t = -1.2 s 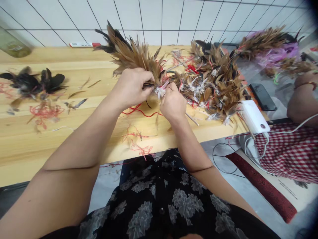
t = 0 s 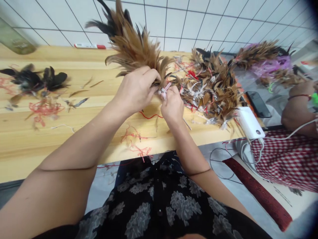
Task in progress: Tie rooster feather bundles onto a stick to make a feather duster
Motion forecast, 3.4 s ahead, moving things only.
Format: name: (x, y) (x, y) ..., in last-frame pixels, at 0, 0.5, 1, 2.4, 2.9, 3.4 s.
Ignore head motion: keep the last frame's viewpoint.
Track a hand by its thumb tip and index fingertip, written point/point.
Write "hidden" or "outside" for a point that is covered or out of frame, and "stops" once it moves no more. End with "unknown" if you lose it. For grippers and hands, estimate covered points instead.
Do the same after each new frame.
brown and black feather duster: (137, 49) (151, 46) (150, 39) (145, 93) (134, 109) (142, 41)
red string: (147, 118) (147, 118) hidden (127, 112) (107, 122) (120, 112)
left hand: (156, 86)/(160, 83) (128, 51)/(119, 39) unknown
right hand: (165, 93)/(160, 95) (172, 91)/(166, 94) (173, 89)/(167, 92) (168, 92)/(167, 97) (163, 101)/(160, 105) (181, 82)/(175, 82)

